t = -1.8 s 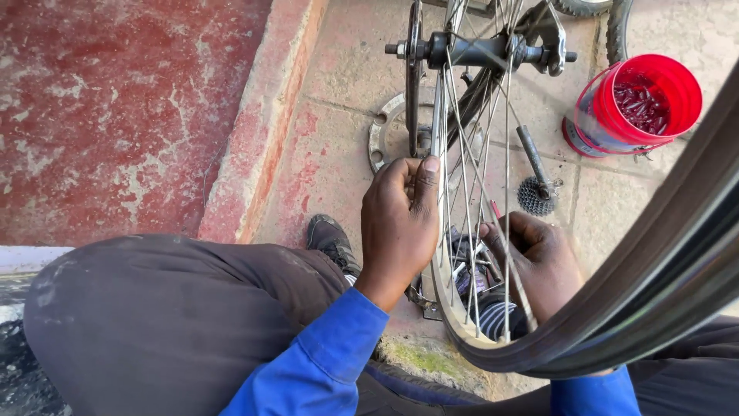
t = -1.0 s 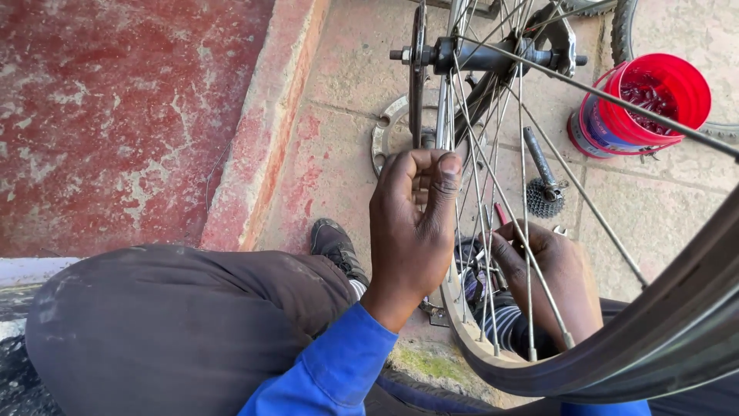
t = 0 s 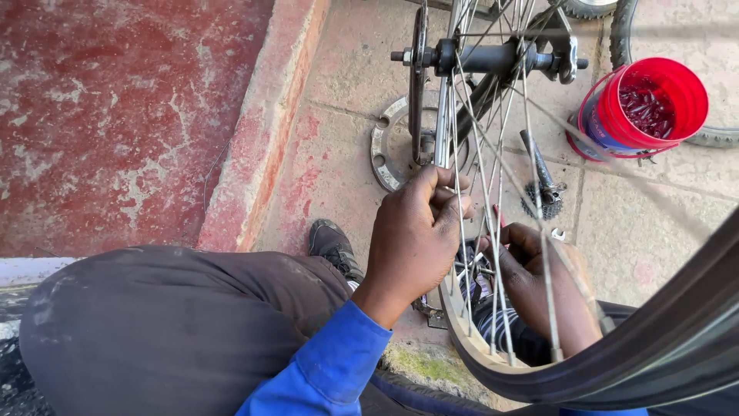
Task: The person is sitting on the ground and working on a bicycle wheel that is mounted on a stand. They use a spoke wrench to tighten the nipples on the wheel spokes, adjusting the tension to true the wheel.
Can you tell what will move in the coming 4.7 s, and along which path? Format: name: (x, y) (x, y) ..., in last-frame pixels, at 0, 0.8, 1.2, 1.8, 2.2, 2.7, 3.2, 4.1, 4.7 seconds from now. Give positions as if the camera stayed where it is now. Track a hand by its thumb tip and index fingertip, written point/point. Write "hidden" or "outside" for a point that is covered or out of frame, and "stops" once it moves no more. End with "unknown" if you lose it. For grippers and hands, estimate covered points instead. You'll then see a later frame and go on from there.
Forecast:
left hand: (461, 205)/(465, 190) (447, 166)/(442, 173) (468, 177)/(457, 176) (454, 188)/(448, 179) (465, 186)/(460, 184) (428, 196)/(425, 184) (432, 232)/(441, 190) (440, 220)/(441, 216) (445, 218)/(446, 226)
right hand: (485, 245)/(494, 263) (479, 247)/(491, 262) (478, 245)/(489, 260) (477, 249)/(480, 261) (486, 247)/(484, 253) (494, 253)/(489, 246) (496, 250)/(492, 229) (463, 264)/(450, 257) (463, 275)/(457, 263)

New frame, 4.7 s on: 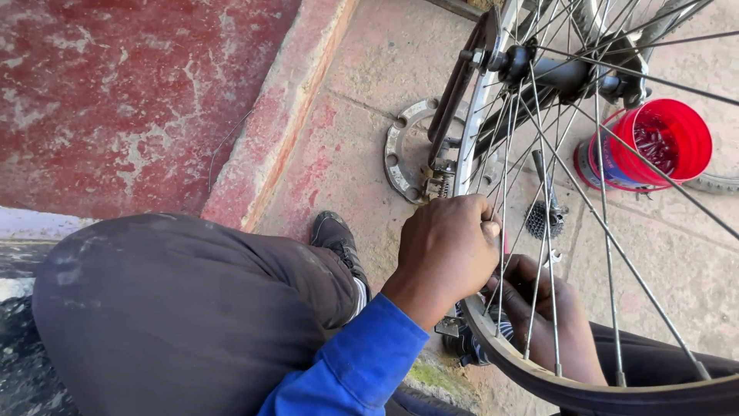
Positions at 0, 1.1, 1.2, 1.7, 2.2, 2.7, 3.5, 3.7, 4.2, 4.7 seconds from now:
small metal spoke wrench: hidden (521, 303) (518, 301) (494, 288) (491, 271) (487, 280) (490, 271) stops
left hand: (490, 231)/(490, 239) (492, 239)/(494, 237) (490, 240)/(491, 237) (492, 248)/(485, 247) (484, 261)/(469, 256) (463, 244)/(464, 202) (484, 243)/(484, 242) stops
right hand: (492, 289)/(485, 277) (475, 308)/(489, 292) (477, 305)/(486, 291) (487, 295)/(481, 269) (490, 289)/(492, 275) (488, 293)/(488, 274) (486, 282)/(485, 264) (482, 285)/(484, 267) (487, 283)/(490, 272) (485, 280)/(490, 279)

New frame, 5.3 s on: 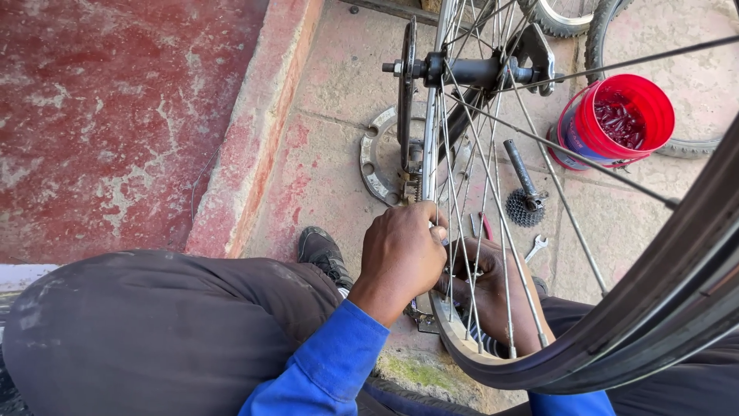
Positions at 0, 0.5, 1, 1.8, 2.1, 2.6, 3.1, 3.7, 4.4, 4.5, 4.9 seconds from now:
left hand: (437, 232)/(440, 235) (438, 243)/(439, 240) (440, 251)/(439, 242) (441, 248)/(440, 243) (436, 227)/(432, 228) (427, 221)/(428, 197) (428, 214)/(430, 205) (432, 229)/(433, 229) stops
right hand: (431, 278)/(445, 272) (436, 280)/(457, 278) (440, 275)/(458, 277) (446, 274)/(444, 282) (445, 270)/(446, 253) (451, 270)/(440, 257) (453, 262)/(444, 257) (455, 258)/(451, 249) (445, 266)/(445, 254) stops

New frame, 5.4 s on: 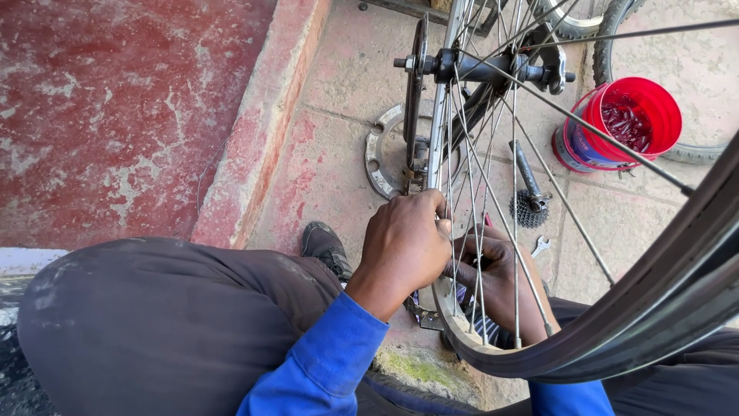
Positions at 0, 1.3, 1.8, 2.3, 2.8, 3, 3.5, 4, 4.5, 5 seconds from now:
small metal spoke wrench: hidden (448, 267) (454, 269) (454, 268) (445, 262) (448, 260) (486, 230) (464, 249) (442, 268) (446, 264)
left hand: (443, 228)/(442, 229) (443, 226)/(441, 224) (444, 234)/(441, 238) (441, 244)/(427, 254) (421, 217)/(425, 195) (435, 220)/(432, 198) (434, 213)/(435, 209) (439, 227)/(438, 231) (443, 236)/(436, 239) (445, 241)/(443, 241)
right hand: (435, 260)/(451, 268) (439, 281)/(441, 270) (451, 276)/(445, 256) (447, 270)/(454, 266) (451, 267)/(452, 258) (446, 266)/(449, 258) (484, 228)/(491, 218) (464, 248)/(468, 240) (452, 281)/(449, 261) (443, 277)/(451, 252)

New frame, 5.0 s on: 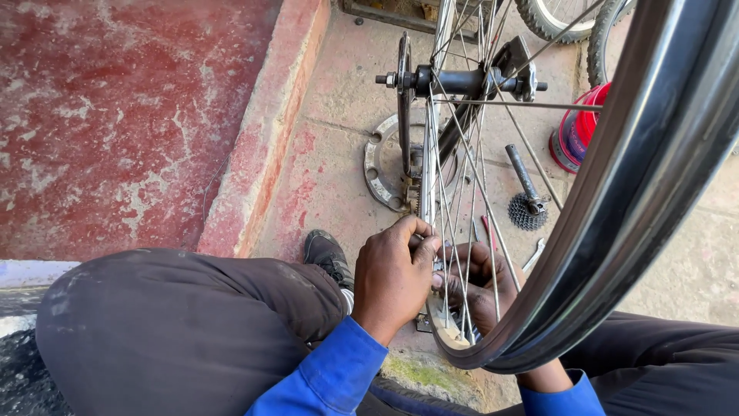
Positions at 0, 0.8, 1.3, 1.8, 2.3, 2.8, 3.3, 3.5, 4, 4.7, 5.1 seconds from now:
left hand: (435, 245)/(433, 245) (432, 248)/(430, 248) (428, 247)/(426, 249) (431, 248)/(429, 249) (438, 246)/(431, 257) (436, 258)/(432, 262) (435, 265)/(432, 259) (432, 268)/(430, 258) (429, 253)/(430, 253) (432, 259)/(432, 262) (435, 243)/(428, 248)
right hand: (435, 279)/(444, 255) (432, 284)/(438, 277) (427, 296)/(435, 281) (432, 286)/(436, 277) (436, 281)/(442, 266) (429, 280)/(440, 278) (423, 278)/(438, 284) (431, 280)/(441, 283) (440, 273)/(446, 281) (436, 271)/(451, 286) (437, 268)/(439, 268)

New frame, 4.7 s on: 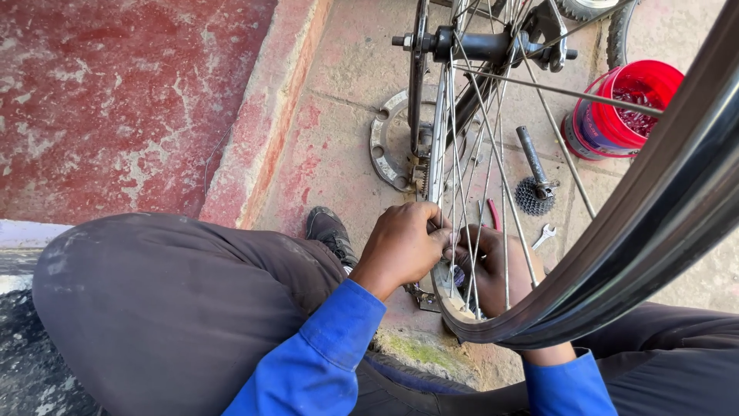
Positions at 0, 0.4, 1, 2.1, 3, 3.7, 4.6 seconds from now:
small metal spoke wrench: (453, 244) (453, 245) (451, 242) (494, 225) hidden hidden hidden
left hand: (442, 236)/(441, 240) (446, 219)/(438, 225) (449, 208)/(444, 214) (477, 200)/(477, 228) (406, 238)/(416, 227) (399, 245)/(404, 242) (398, 240)/(402, 236)
right hand: (446, 248)/(460, 263) (446, 245)/(449, 245) (450, 237)/(447, 239) (510, 209)/(512, 209) (497, 205)/(498, 210) stops

